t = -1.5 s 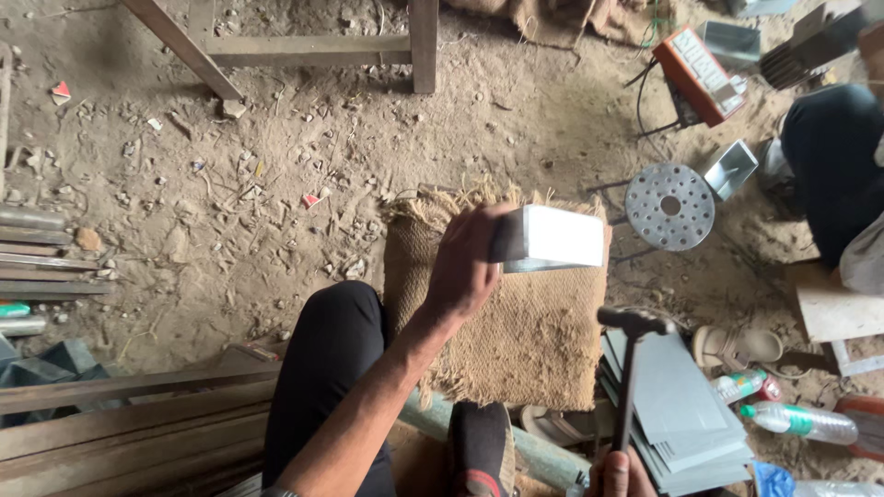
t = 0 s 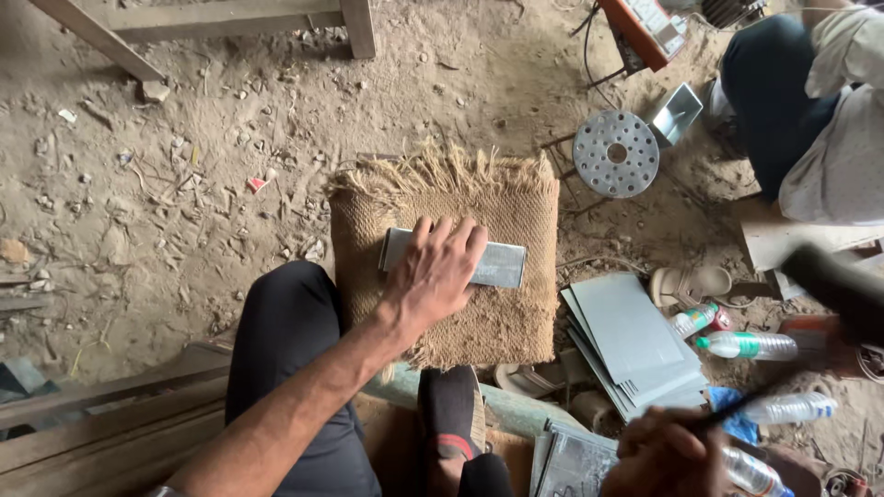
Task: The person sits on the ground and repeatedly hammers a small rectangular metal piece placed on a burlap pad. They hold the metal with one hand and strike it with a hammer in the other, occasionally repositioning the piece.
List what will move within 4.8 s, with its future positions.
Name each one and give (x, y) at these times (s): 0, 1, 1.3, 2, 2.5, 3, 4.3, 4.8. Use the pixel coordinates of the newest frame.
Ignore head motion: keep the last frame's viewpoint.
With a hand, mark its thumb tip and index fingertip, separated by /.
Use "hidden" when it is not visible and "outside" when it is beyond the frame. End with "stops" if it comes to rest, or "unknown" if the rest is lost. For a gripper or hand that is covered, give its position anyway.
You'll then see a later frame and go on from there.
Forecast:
rectangular sheet-metal box: (463, 258) (461, 274) (462, 266) (466, 249) (469, 256) (463, 259) (479, 237) (494, 226)
ball-peen hammer: (815, 324) (695, 320) (645, 322) (713, 466) (738, 414) (535, 354) (612, 302) (538, 303)
left hand: (469, 288)/(473, 234) (465, 263)/(478, 241) (460, 256)/(468, 240) (481, 238)/(492, 215) (486, 242)/(500, 222) (482, 247)/(504, 222) (490, 281)/(471, 216) (467, 247)/(473, 209)
right hand: (689, 421)/(655, 410) (626, 413)/(634, 404) (573, 385)/(572, 387) (674, 455)/(651, 440) (611, 430)/(592, 431) (522, 403)/(537, 388) (616, 401)/(598, 412) (574, 396)/(583, 396)

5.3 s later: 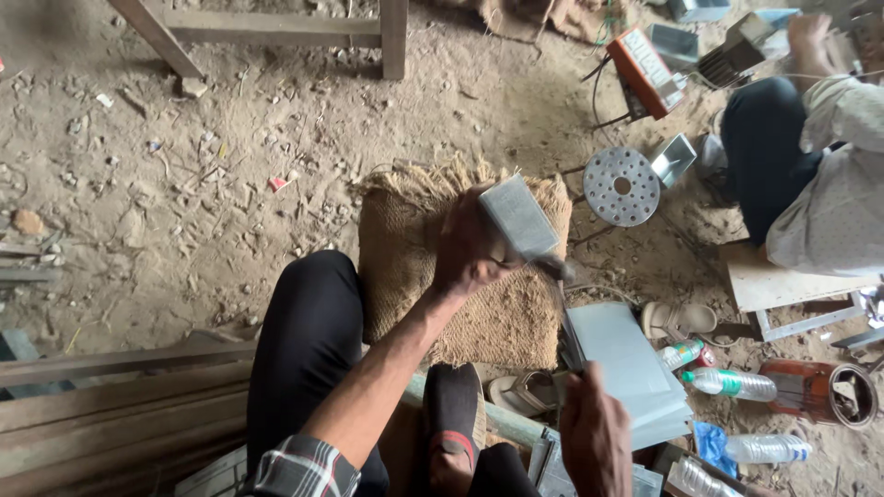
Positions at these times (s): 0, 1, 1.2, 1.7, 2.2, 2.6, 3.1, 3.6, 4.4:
rectangular sheet-metal box: (515, 220) (502, 219) (530, 210) (496, 244) (504, 246) (500, 247) (503, 258) stops
ball-peen hammer: (558, 293) (621, 330) (629, 336) (617, 292) (751, 294) (652, 268) (673, 265) (603, 320) (555, 320)
left hand: (503, 238)/(494, 193) (496, 209)/(505, 200) (552, 268)/(505, 177) (510, 258)/(477, 243) (510, 266)/(486, 229) (525, 262)/(487, 215) (495, 241)/(502, 212) (506, 252)/(506, 224) (503, 251)/(507, 222)
right hand: (589, 391)/(588, 387) (608, 407)/(598, 411) (615, 405)/(594, 414) (625, 356)/(606, 367) (632, 336)/(619, 338) (628, 362)/(617, 366) (619, 364)/(617, 365) (603, 395)/(600, 387) (587, 410)/(590, 400)

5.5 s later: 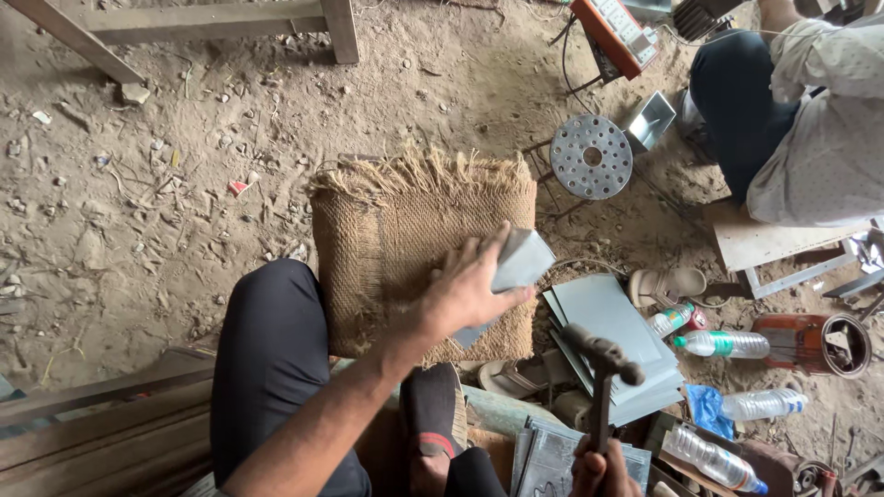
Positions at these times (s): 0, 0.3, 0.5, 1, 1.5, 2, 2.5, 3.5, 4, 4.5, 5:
rectangular sheet-metal box: (508, 273) (507, 276) (503, 207) (481, 203) (485, 183) (460, 250) (460, 245) (435, 247) (446, 244) (456, 248) (475, 249)
ball-peen hammer: (602, 378) (641, 346) (626, 335) (695, 289) (635, 314) (603, 287) (521, 236) (712, 377) (748, 325) (585, 304) (525, 336)
left hand: (529, 299)/(497, 223) (524, 304)/(475, 216) (523, 257)/(459, 182) (445, 207)/(476, 186) (509, 233)/(443, 136) (463, 272)/(437, 221) (451, 272)/(435, 226) (439, 227)/(451, 185) (450, 224)/(459, 179) (449, 231)/(452, 198) (465, 243)/(461, 214)
right hand: (604, 439)/(613, 419) (625, 417)/(638, 392) (620, 399)/(633, 370) (657, 397)/(663, 377) (610, 409)/(645, 374) (616, 379)/(628, 347) (536, 323)/(542, 334) (572, 390)/(566, 393) (569, 363)/(565, 364) (560, 374)/(558, 375) (550, 378)/(542, 383)

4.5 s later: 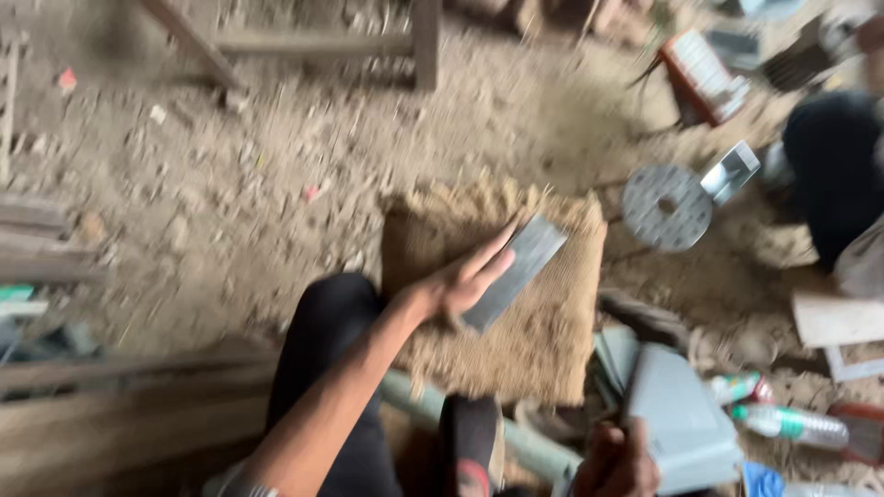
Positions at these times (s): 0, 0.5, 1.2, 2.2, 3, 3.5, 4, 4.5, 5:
rectangular sheet-metal box: (512, 273) (530, 277) (522, 269) (495, 279) (482, 285) (484, 284) (494, 315) (488, 306) (473, 276)
ball-peen hammer: (641, 348) (568, 371) (626, 310) (535, 293) (615, 350) (599, 342) (594, 390) (582, 367) (605, 352)
left hand: (509, 256)/(514, 224) (522, 269)/(518, 241) (528, 308)/(545, 227) (497, 303)/(493, 224) (507, 316)/(494, 233) (508, 314)/(493, 229) (525, 308)/(495, 235) (516, 312)/(484, 228) (504, 310)/(486, 224)
right hand: (608, 416)/(604, 417) (591, 418)/(581, 421) (598, 380)/(579, 383) (543, 332)/(542, 331) (608, 414)/(605, 403) (578, 384)/(574, 392) (589, 440)/(574, 440) (581, 417)/(566, 414) (604, 406)/(590, 399)

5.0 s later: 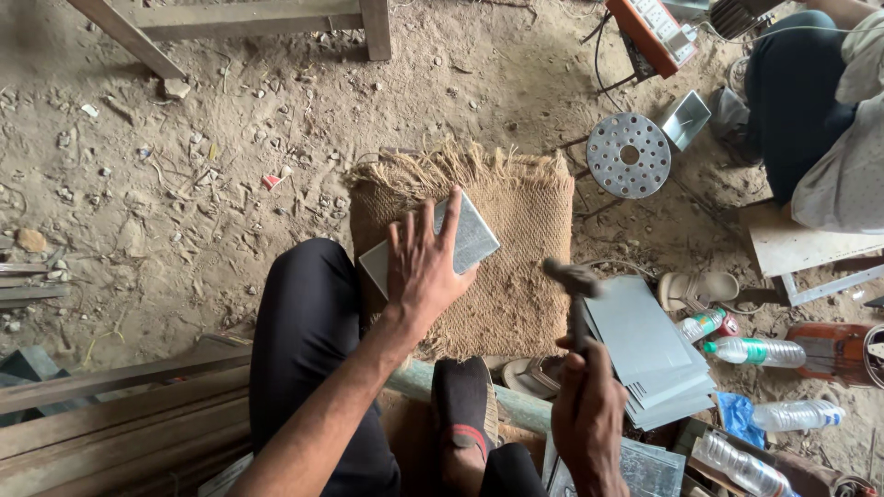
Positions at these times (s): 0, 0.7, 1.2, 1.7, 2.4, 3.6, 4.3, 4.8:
rectangular sheet-metal box: (439, 242) (466, 225) (481, 210) (496, 201) (504, 204) (465, 327) (503, 234) (515, 241)
ball-peen hammer: (575, 301) (599, 315) (555, 297) (538, 265) (608, 266) (508, 332) (585, 321) (551, 341)
left hand: (475, 274)/(447, 186) (500, 265)/(436, 177) (513, 231)/(455, 180) (518, 233)/(457, 171) (522, 243)/(471, 175) (446, 347)/(458, 274) (484, 207)/(483, 171) (500, 204)/(504, 158)
right hand: (577, 353)/(564, 348) (592, 366)/(572, 378) (576, 366)/(577, 315) (559, 353)/(557, 300) (612, 336)/(624, 283) (518, 380)/(504, 359) (598, 364)/(589, 362) (571, 384)/(560, 384)

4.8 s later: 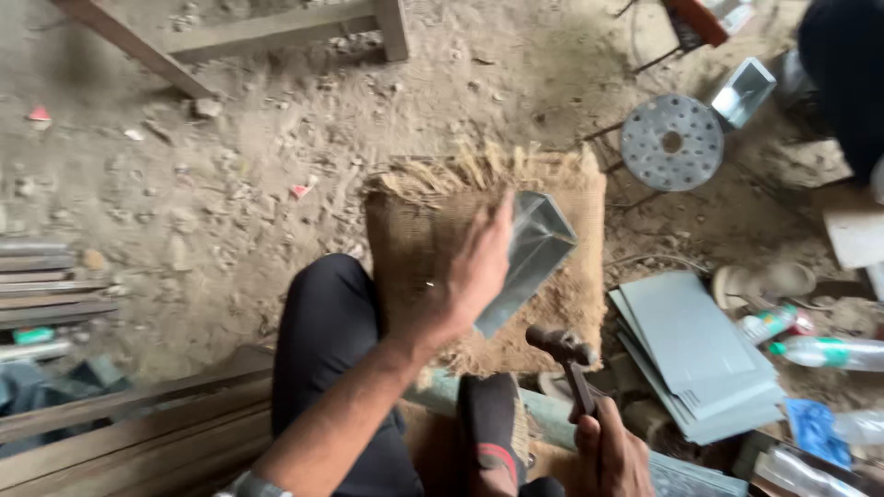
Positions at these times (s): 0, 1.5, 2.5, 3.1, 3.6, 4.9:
rectangular sheet-metal box: (525, 258) (495, 266) (533, 361) (515, 298) (369, 161) (361, 161)
ball-peen hammer: (569, 363) (724, 398) (712, 318) (633, 290) (665, 301) (547, 297)
left hand: (508, 219)/(509, 170) (486, 229)/(477, 236) (505, 384)/(493, 379) (452, 281)/(505, 267) (357, 119)/(370, 103) (353, 143)/(349, 94)
right hand: (591, 413)/(581, 410) (689, 458)/(666, 441) (651, 378)/(662, 391) (550, 387)/(592, 376) (664, 372)/(644, 388) (567, 358)/(572, 319)

